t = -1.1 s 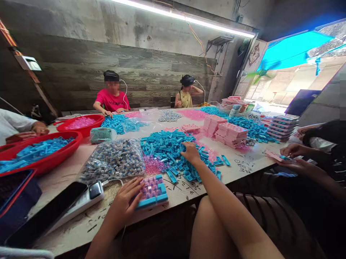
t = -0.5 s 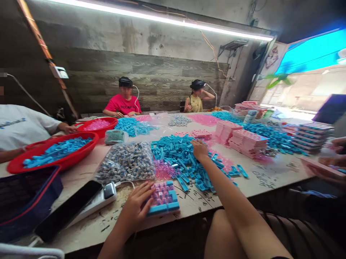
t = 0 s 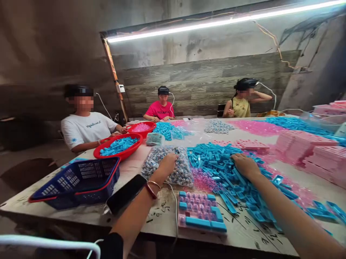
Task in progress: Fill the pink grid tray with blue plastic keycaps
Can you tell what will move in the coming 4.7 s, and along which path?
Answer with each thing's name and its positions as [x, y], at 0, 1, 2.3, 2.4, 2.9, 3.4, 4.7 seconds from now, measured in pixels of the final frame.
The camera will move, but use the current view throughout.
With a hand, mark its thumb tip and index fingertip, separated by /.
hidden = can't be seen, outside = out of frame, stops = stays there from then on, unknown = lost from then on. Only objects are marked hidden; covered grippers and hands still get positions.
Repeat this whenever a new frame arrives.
long blue keycap: hidden [204, 200] [205, 209] [205, 208] [209, 206] stops
left hand: [174, 161]/[180, 159] [175, 168]/[178, 168] [186, 216]/[195, 213] [187, 215]/[193, 213] [188, 213]/[194, 215] [187, 212]/[192, 219] [181, 209]/[186, 209]
right hand: [236, 161]/[232, 161] [209, 203]/[196, 192] [212, 212]/[195, 200] [211, 209]/[196, 200] [214, 211]/[200, 201] [215, 211]/[200, 200] [218, 208]/[207, 206]

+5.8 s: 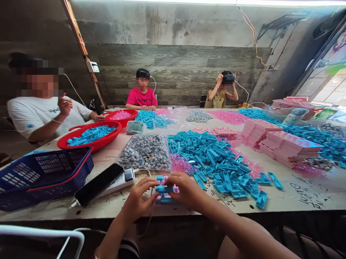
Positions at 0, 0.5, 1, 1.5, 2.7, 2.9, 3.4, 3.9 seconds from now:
left hand: [158, 193]/[161, 187] [158, 195]/[162, 196] [159, 196]/[163, 195] [159, 197]/[163, 197] [158, 198]/[166, 192] [159, 199]/[167, 192] [158, 201]/[166, 193] [156, 192]/[161, 188]
right hand: [171, 192]/[165, 189] [170, 195]/[165, 198] [173, 196]/[165, 192] [171, 194]/[165, 199] [169, 197]/[168, 203] [169, 198]/[169, 205] [168, 198]/[165, 207] [174, 195]/[167, 191]

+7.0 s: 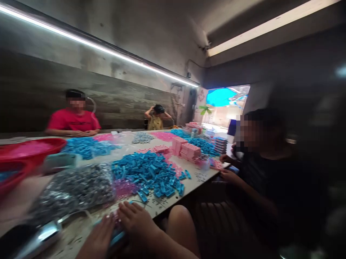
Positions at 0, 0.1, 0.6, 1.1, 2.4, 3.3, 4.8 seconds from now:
left hand: [105, 249]/[118, 218] [106, 256]/[117, 216] [121, 229]/[119, 211] [121, 231]/[118, 212] [119, 231]/[121, 213] [122, 237]/[121, 214] [118, 234]/[121, 215]
right hand: [120, 230]/[117, 212] [122, 228]/[117, 211] [133, 242]/[120, 215] [133, 242]/[120, 215] [133, 242]/[119, 218] [134, 240]/[119, 218] [130, 241]/[117, 218]

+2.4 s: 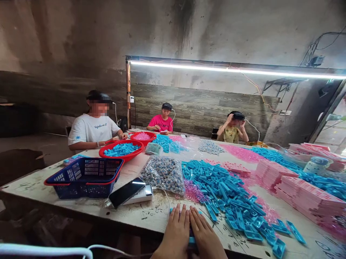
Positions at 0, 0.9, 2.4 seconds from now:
left hand: [187, 226]/[189, 211] [189, 233]/[190, 211] [186, 227]/[189, 212]

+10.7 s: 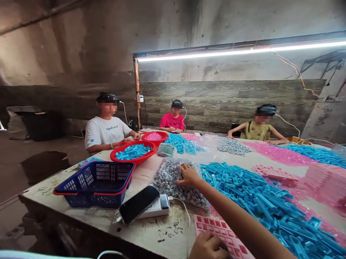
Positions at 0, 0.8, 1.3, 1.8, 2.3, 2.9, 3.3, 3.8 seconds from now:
empty pink grid tray: [222, 236] [222, 239] [222, 241] [223, 241] [223, 240] outside [231, 255] outside
handful of small grey switches: hidden [183, 178] [184, 177] [186, 164] [201, 171] [189, 206] [195, 217] [195, 217]
right hand: [176, 182]/[178, 167] [180, 179]/[183, 175] [182, 180]/[184, 176] [185, 163]/[184, 164] [201, 160]/[200, 165] [187, 206]/[185, 207] [205, 207]/[200, 207] [223, 240]/[213, 234]

